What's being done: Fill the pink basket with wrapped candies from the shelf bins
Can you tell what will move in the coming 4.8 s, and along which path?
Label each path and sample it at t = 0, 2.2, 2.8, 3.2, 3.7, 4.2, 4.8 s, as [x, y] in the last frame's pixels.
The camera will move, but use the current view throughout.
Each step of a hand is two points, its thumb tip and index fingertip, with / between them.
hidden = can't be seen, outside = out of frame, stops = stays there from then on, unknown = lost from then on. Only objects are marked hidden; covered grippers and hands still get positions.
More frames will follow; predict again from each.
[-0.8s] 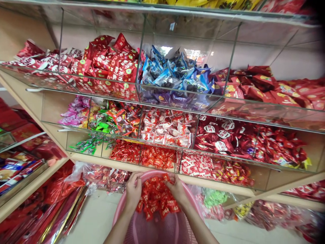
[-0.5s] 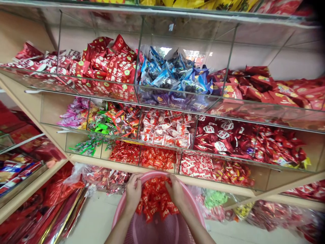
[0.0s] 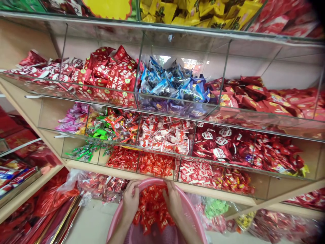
pink plastic basket: [155, 221] [174, 236] outside outside [168, 243] [168, 238] [169, 227]
left hand: [137, 186]/[141, 184] [154, 191]/[158, 183] [151, 193]/[155, 187] [146, 194]/[149, 187] [146, 195]/[149, 187] [146, 194]/[149, 187] [143, 193]/[146, 186]
right hand: [167, 191]/[164, 179] [187, 216]/[183, 213] [166, 215]/[166, 215] [181, 202]/[176, 204] [176, 207]/[178, 197] [171, 207]/[170, 202] [170, 193]/[169, 186]

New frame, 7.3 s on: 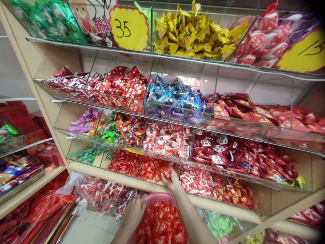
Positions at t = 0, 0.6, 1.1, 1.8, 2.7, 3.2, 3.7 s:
pink plastic basket: [164, 225] [164, 243] outside outside outside outside outside
handful of red-orange wrapped candies: [166, 174] [165, 179] [169, 226] [185, 220] stops
right hand: [167, 165]/[167, 166] [164, 172]/[164, 173] [165, 208]/[162, 213] [181, 207]/[179, 206] [183, 210]/[181, 210] [183, 211]/[184, 209] [184, 210]/[185, 207]

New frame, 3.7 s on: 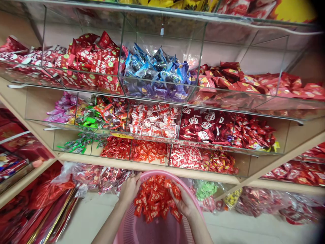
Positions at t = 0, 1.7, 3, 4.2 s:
right hand: [174, 182]/[175, 180] [179, 177]/[178, 176] [150, 181]/[149, 175] [147, 192]/[146, 196]

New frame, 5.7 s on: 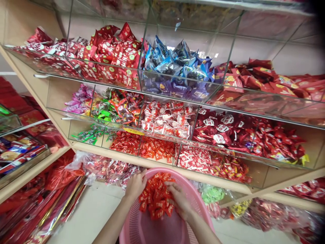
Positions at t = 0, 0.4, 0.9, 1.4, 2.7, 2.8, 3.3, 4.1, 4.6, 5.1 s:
pink plastic basket: [165, 216] [165, 213] [165, 214] [165, 215] [162, 199] stops
right hand: [166, 186]/[164, 183] [159, 180]/[158, 173] [178, 177]/[179, 172] [179, 179]/[179, 174] unknown

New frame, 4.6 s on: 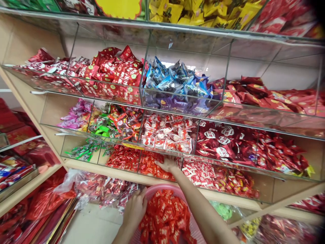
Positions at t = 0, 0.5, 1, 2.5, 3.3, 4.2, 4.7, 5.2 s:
pink plastic basket: [167, 222] [166, 225] [166, 227] [173, 239] [171, 243] [173, 237] [171, 243] [173, 231]
right hand: [155, 162]/[163, 158] [157, 167]/[160, 161] [161, 167]/[160, 161] [170, 196]/[170, 206] [184, 201]/[182, 197] [188, 196]/[187, 194] [185, 206]/[186, 212] [196, 226]/[192, 223]

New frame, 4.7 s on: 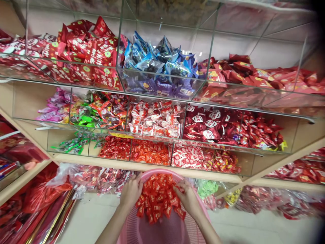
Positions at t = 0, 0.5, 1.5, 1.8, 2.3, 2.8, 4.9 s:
pink plastic basket: [162, 217] [165, 207] [161, 195] [161, 203] [160, 205] [160, 205] [166, 222]
right hand: [174, 186]/[175, 190] [185, 200]/[182, 199] [143, 161]/[152, 147] [146, 162]/[155, 151] [152, 160]/[153, 151] [153, 153]/[154, 146] [181, 199]/[182, 200]

